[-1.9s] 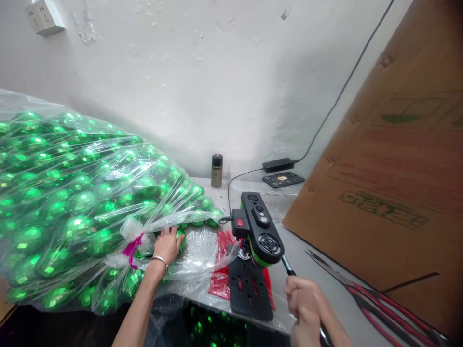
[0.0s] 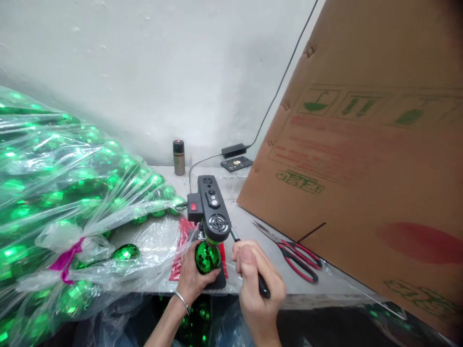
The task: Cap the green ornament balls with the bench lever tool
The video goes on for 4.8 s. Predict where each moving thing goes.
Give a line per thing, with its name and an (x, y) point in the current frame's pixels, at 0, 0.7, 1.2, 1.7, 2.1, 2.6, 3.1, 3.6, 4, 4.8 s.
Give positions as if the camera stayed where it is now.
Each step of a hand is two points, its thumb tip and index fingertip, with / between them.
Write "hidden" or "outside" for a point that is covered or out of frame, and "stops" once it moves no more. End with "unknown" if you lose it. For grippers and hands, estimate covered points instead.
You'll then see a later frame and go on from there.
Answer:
black-gripped press lever: (250, 265) (247, 270) (246, 272) (247, 273) (246, 272) (245, 272) (234, 273) (243, 262) (243, 265) (249, 263)
green faceted ornament ball: (207, 256) (209, 259) (209, 259) (210, 258) (210, 258) (210, 257) (211, 257) (200, 300) hidden hidden
green faceted ornament ball: (126, 254) (126, 254) (126, 254) (126, 254) (126, 254) (126, 254) (126, 254) (126, 254) (130, 256) (170, 247)
left hand: (216, 267)/(201, 242) (216, 269)/(203, 243) (216, 268)/(203, 244) (216, 269)/(203, 245) (216, 269)/(203, 245) (214, 268)/(203, 244) (215, 267)/(202, 243) (196, 305)/(195, 290) (124, 245)/(123, 251) (163, 241)/(172, 237)
right hand: (244, 249)/(236, 275) (243, 263)/(233, 286) (243, 264)/(232, 286) (243, 265)/(232, 286) (246, 262)/(234, 287) (245, 264)/(233, 286) (239, 274)/(226, 289) (241, 251)/(234, 279) (238, 257)/(232, 283) (243, 248)/(237, 275)

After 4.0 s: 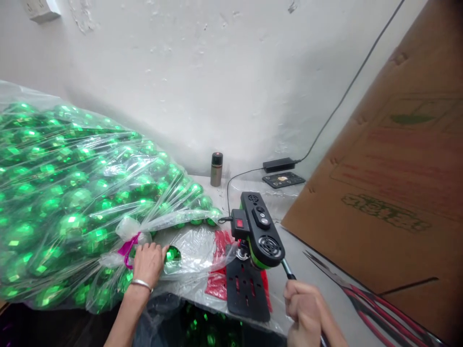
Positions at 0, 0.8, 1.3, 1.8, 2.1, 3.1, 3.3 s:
black-gripped press lever: (302, 302) (314, 301) (315, 300) (316, 303) (315, 304) (309, 311) (309, 311)
green faceted ornament ball: (170, 256) (211, 258) (239, 277) (245, 283) (248, 279) stops
left hand: (165, 244)/(163, 250) (203, 250)/(209, 248) (243, 287)/(227, 257) (249, 299)/(235, 262) (253, 294)/(239, 260) stops
right hand: (296, 290)/(287, 319) (305, 280)/(295, 311) (308, 282)/(293, 307) (306, 284)/(294, 310) (305, 285)/(295, 311) (305, 298)/(291, 325) (306, 296)/(291, 325)

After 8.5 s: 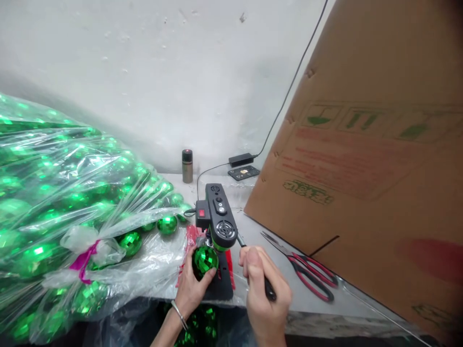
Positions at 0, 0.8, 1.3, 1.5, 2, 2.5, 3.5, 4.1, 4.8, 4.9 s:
black-gripped press lever: (255, 267) (255, 271) (253, 277) (253, 279) (253, 279) (253, 280) (252, 278) (241, 274) (251, 272) (251, 274)
green faceted ornament ball: (205, 262) (216, 265) (216, 267) (216, 267) (216, 267) (217, 268) (218, 266) (218, 266) hidden hidden
left hand: (209, 265)/(194, 247) (222, 277)/(207, 250) (221, 278)/(208, 251) (221, 278)/(207, 251) (221, 277)/(207, 251) (220, 277)/(208, 252) (221, 277)/(208, 251) (224, 278)/(211, 251) (189, 295)/(194, 285) (173, 249)/(170, 239)
right hand: (250, 251)/(241, 278) (250, 256)/(239, 280) (249, 269)/(240, 292) (249, 270)/(239, 292) (250, 272)/(238, 293) (249, 274)/(239, 294) (250, 273)/(239, 297) (242, 278)/(234, 296) (248, 265)/(240, 291) (248, 264)/(241, 291)

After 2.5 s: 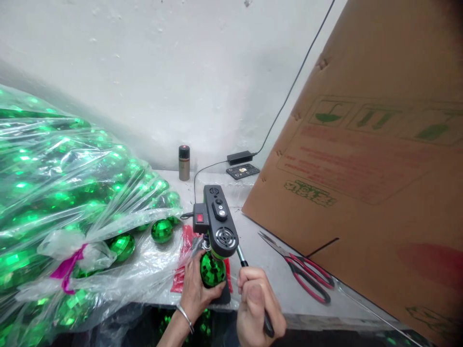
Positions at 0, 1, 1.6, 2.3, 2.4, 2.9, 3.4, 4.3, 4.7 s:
black-gripped press lever: (255, 290) (253, 289) (241, 282) (253, 283) (253, 284) (257, 285) (260, 280) (258, 285) (255, 289)
green faceted ornament ball: (162, 231) (162, 231) (162, 231) (162, 231) (162, 231) (167, 248) (205, 269) (213, 269) (213, 269)
left hand: (217, 279)/(204, 252) (218, 279)/(205, 251) (220, 280)/(207, 251) (184, 299)/(190, 288) (168, 251)/(165, 240) (161, 244)/(158, 237) (211, 276)/(194, 251) (217, 282)/(207, 251) (217, 282)/(208, 252)
right hand: (250, 283)/(239, 305) (251, 283)/(239, 309) (243, 287)/(232, 305) (250, 275)/(241, 302) (250, 274)/(241, 302) (254, 268)/(245, 301) (252, 261)/(242, 290) (252, 272)/(241, 296) (251, 280)/(241, 307)

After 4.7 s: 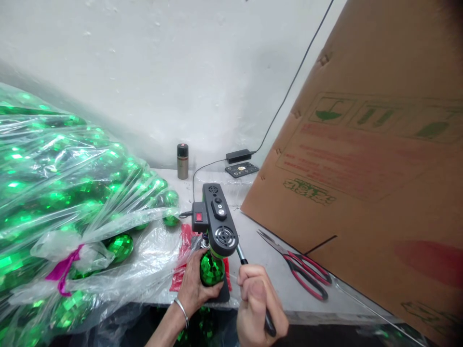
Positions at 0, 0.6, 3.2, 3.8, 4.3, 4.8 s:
green faceted ornament ball: (171, 218) (171, 218) (171, 218) (173, 239) (202, 267) (209, 264)
left hand: (217, 281)/(207, 251) (215, 281)/(207, 251) (182, 258)/(181, 245) (171, 230)/(171, 227) (204, 269)/(189, 251) (213, 272)/(197, 250)

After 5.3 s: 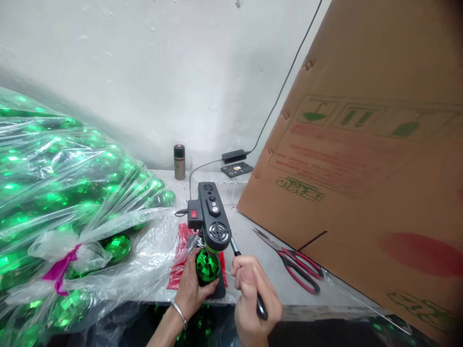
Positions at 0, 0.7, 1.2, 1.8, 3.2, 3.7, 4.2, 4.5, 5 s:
green faceted ornament ball: (117, 248) (117, 248) (117, 248) (117, 248) (117, 248) (117, 248) (128, 241) (159, 247) (164, 248)
right hand: (243, 267)/(233, 289) (243, 272)/(233, 296) (247, 272)/(232, 297) (248, 270)/(232, 298) (247, 257)/(238, 288) (240, 264)/(235, 290) (239, 267)/(234, 293) (242, 266)/(234, 293) (244, 265)/(235, 294)

